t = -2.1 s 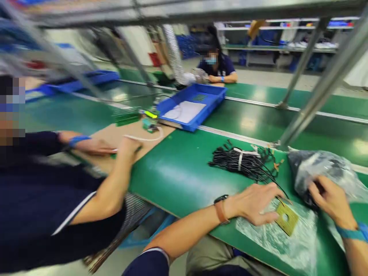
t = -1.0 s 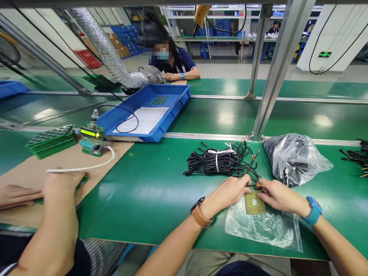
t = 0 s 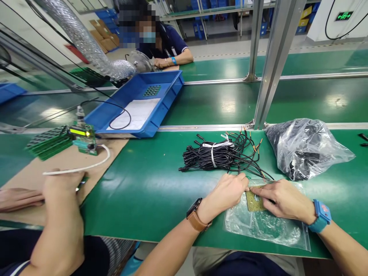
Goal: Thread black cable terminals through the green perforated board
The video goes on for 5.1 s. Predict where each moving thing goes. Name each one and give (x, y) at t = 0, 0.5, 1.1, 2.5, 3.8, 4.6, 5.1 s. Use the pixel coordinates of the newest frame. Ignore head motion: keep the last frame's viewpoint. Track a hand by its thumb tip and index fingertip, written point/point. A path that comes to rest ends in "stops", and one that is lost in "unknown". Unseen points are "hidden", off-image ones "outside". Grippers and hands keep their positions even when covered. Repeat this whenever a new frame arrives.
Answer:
black cable with stripped ends: (249, 190) (249, 186) (252, 192) (256, 184) (255, 180) (253, 185) (255, 185)
left hand: (244, 186)/(242, 190) (246, 186)/(242, 190) (248, 190)/(244, 191) (254, 185)/(254, 191) (252, 183)/(254, 185) (251, 183)/(251, 191) (250, 183)/(251, 188)
right hand: (266, 197)/(250, 190) (265, 196)/(250, 187) (267, 183)/(260, 180) (263, 185)/(257, 181) (260, 185)/(255, 185) (257, 189)/(253, 189) (258, 189)/(258, 190)

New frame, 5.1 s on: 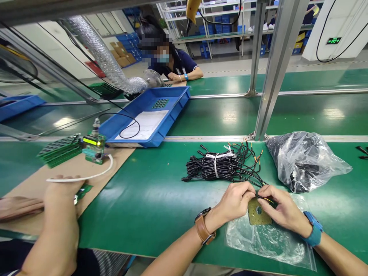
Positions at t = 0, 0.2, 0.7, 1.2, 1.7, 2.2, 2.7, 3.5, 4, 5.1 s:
black cable with stripped ends: (256, 196) (257, 197) (258, 196) (243, 220) (231, 228) (231, 228) (231, 228) (231, 228) hidden hidden
black cable with stripped ends: hidden hidden hidden hidden (256, 193) (258, 203) (258, 200) (259, 199) (258, 200) (260, 195)
small black grommet: (257, 196) (257, 197) (258, 196) (243, 220) hidden hidden hidden hidden hidden hidden
left hand: (252, 194)/(253, 200) (253, 194)/(254, 200) (254, 195)/(254, 200) (249, 206)/(243, 214) (258, 193)/(258, 194) (252, 201)/(249, 206) (249, 198)/(249, 203) (253, 197)/(248, 200) (254, 199)/(249, 203) (257, 195)/(259, 200)
right hand: (260, 201)/(260, 202) (259, 201)/(258, 201) (260, 201)/(258, 199) (292, 170)/(290, 168) (290, 173)/(291, 176) (290, 170)/(289, 171) (272, 199)/(268, 200) (268, 200)/(264, 203) (266, 203)/(266, 208) (267, 195)/(263, 194)

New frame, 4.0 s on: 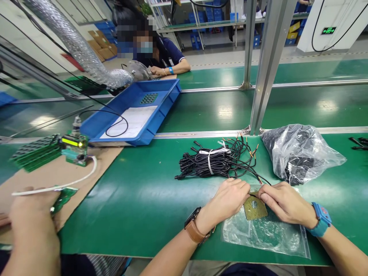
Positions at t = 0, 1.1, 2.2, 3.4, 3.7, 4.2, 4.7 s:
small black grommet: hidden (260, 190) (258, 191) (254, 190) (254, 190) (254, 193) (254, 194)
left hand: (249, 195)/(245, 198) (253, 191)/(255, 195) (252, 192)/(253, 198) (249, 192)/(250, 196) (249, 190)/(248, 196) (248, 192)/(249, 200) (248, 195)/(249, 202)
right hand: (261, 198)/(261, 203) (262, 190)/(258, 189) (261, 195)/(258, 194) (257, 195)/(253, 195) (258, 195)/(258, 196) (257, 196)/(259, 199) (258, 199)/(258, 202)

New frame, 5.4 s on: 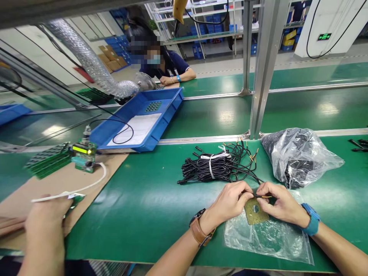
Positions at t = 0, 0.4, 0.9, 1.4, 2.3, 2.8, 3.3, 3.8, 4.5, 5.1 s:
black cable with stripped ends: (256, 196) (255, 197) (256, 196) (255, 198) (223, 214) (232, 217) hidden hidden hidden hidden
black cable with stripped ends: hidden hidden hidden hidden hidden hidden hidden (251, 180) (249, 203) (231, 177)
small black grommet: (255, 195) (254, 197) (255, 196) (253, 197) (223, 214) (232, 219) hidden hidden hidden hidden
left hand: (250, 194)/(250, 199) (249, 196)/(250, 203) (252, 194)/(252, 199) (248, 196)/(249, 202) (237, 184)/(241, 188) (228, 188)/(234, 189) (235, 189)/(243, 179) (245, 183)/(252, 180) (246, 184)/(247, 186) (230, 172)/(228, 173)
right hand: (259, 199)/(261, 201) (257, 202)/(258, 204) (258, 200)/(256, 199) (256, 202)/(256, 204) (285, 170)/(283, 168) (286, 169)/(285, 171) (285, 169)/(285, 172) (286, 170)/(285, 172) (291, 168)/(289, 165) (260, 196)/(251, 187)

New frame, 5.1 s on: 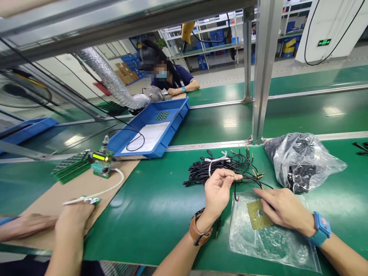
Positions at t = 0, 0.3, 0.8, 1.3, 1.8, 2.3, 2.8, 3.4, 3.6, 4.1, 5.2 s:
black cable with stripped ends: (235, 181) (229, 181) (234, 177) (262, 205) (258, 202) (258, 202) (256, 204) (255, 204) (256, 201) (259, 200) (261, 203)
left hand: (233, 176)/(232, 178) (225, 183)/(223, 182) (231, 175)/(231, 175) (260, 205)/(261, 208) (256, 201)/(256, 205) (254, 203)/(252, 208) (248, 200)/(249, 208) (250, 199)/(249, 208) (249, 200)/(250, 208) (254, 199)/(255, 203) (259, 203)/(256, 211)
right hand: (264, 200)/(255, 192) (266, 191)/(260, 177) (257, 202)/(245, 188) (272, 186)/(264, 170) (274, 196)/(270, 199) (271, 206)/(263, 208) unknown

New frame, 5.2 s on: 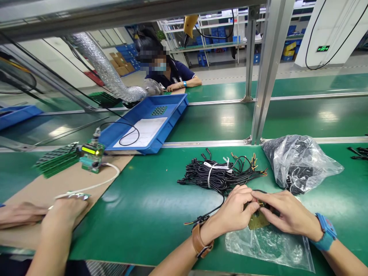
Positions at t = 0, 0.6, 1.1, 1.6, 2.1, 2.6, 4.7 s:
black cable with stripped ends: (259, 203) (258, 196) (258, 194) (257, 194) (258, 197) (258, 196) (253, 194)
left hand: (256, 203)/(253, 211) (255, 199)/(257, 202) (254, 197)/(254, 202) (254, 198)/(255, 202) (255, 197)/(255, 204) (253, 198)/(254, 205) (254, 199)/(252, 193)
right hand: (265, 209)/(252, 197) (262, 200)/(259, 199) stops

